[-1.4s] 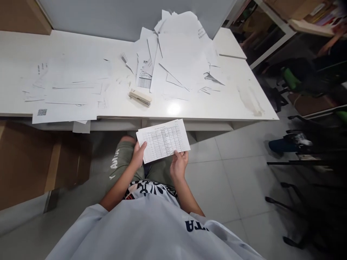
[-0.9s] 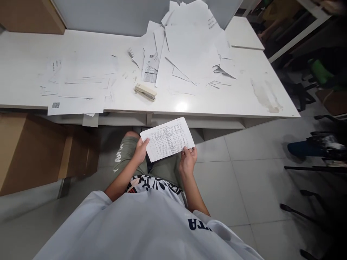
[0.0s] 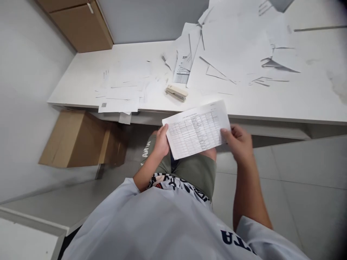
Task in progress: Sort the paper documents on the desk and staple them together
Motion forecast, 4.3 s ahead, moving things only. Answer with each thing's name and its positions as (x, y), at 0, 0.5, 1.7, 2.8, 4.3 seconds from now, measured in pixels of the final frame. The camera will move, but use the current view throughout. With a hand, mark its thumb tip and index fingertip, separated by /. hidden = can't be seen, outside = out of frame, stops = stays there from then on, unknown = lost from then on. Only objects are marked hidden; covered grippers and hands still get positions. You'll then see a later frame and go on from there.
printed table sheets: (197, 130) (193, 117) (194, 117) (181, 116) (184, 114)
cream stapler: (177, 93) (177, 93) (177, 93) (177, 93) (164, 88)
left hand: (169, 125)/(172, 125) (169, 122)/(166, 115) (182, 132)/(188, 134) (181, 136)/(187, 138) (186, 133)/(191, 137)
right hand: (221, 131)/(221, 130) (213, 102)/(210, 101) (216, 100)/(212, 98) (195, 95)/(194, 91) (158, 89)/(158, 86)

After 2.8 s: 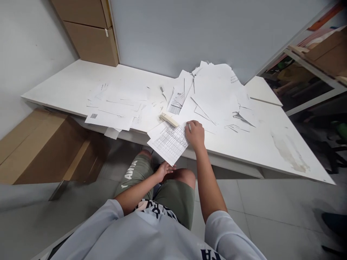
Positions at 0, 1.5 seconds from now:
cream stapler: (169, 120) (160, 114)
right hand: (187, 127)/(186, 123) (156, 115)/(155, 111)

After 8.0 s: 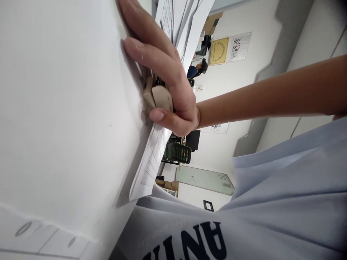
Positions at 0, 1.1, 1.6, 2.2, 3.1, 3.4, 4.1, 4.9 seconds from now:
printed table sheets: (152, 155) (152, 155) (152, 155) (152, 155) (207, 152) (221, 99) (190, 73) (190, 73)
cream stapler: (159, 97) (165, 93) (164, 91) (179, 108) (213, 140) stops
right hand: (161, 110)/(167, 98) (160, 108)/(156, 98) (155, 106)/(133, 79) unknown

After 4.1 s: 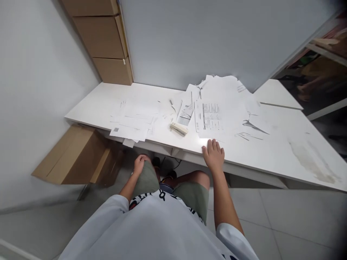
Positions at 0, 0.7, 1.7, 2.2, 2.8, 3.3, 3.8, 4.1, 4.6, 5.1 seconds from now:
blank white sheets: (136, 113) (136, 113) (145, 110) (151, 106) (160, 100) (176, 133) (168, 136) (168, 140) (163, 140) (170, 144)
left hand: (144, 158)/(146, 158) (139, 111)/(129, 108) (146, 107)/(135, 102) unknown
right hand: (204, 147)/(209, 141) (203, 147)/(209, 141) (203, 146)/(208, 139) (204, 145)/(208, 139) (204, 145)/(209, 138) (191, 141)/(193, 133) (192, 138)/(187, 130) (189, 132)/(187, 127) (180, 130)/(183, 132) (178, 126)/(180, 135)

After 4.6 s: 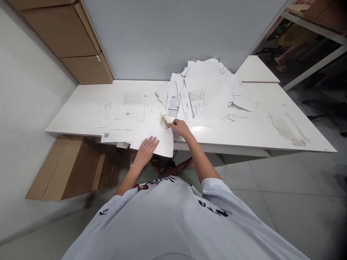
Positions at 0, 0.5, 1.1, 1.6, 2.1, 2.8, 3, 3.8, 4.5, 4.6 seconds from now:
cream stapler: (166, 121) (167, 122) (168, 121) (168, 120) (164, 112) (165, 111) (165, 111) (165, 113) stops
blank white sheets: (154, 140) (162, 142) (163, 142) (164, 140) (156, 133) (163, 131) (162, 131) stops
left hand: (149, 150)/(159, 142) (157, 152)/(167, 143) (159, 153)/(168, 144) (161, 152)/(169, 142) (166, 144)/(173, 133) (168, 140)/(172, 131) stops
right hand: (169, 125)/(173, 127) (167, 122)/(170, 129) (168, 121)/(170, 129) (168, 121)/(171, 128) (173, 107)/(175, 116) (165, 115)/(169, 120) (165, 115)/(169, 120) (164, 116)/(168, 121) stops

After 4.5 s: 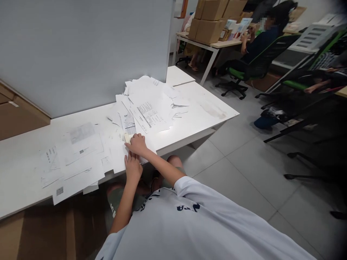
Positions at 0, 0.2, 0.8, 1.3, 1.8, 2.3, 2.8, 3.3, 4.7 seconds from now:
cream stapler: (128, 139) (128, 139) (126, 141) (125, 141) (120, 139) (119, 139) (118, 139) hidden hidden
blank white sheets: (129, 155) (129, 154) (127, 156) (124, 157) (124, 157) (122, 157) (123, 158) (125, 156) (125, 154)
right hand: (125, 143)/(131, 143) (126, 144)/(131, 144) (127, 146)/(129, 147) (125, 147)/(130, 145) (118, 142)/(121, 133) (114, 143)/(117, 133) (114, 141)/(119, 136) (118, 140)/(119, 134) (118, 139)/(117, 134)

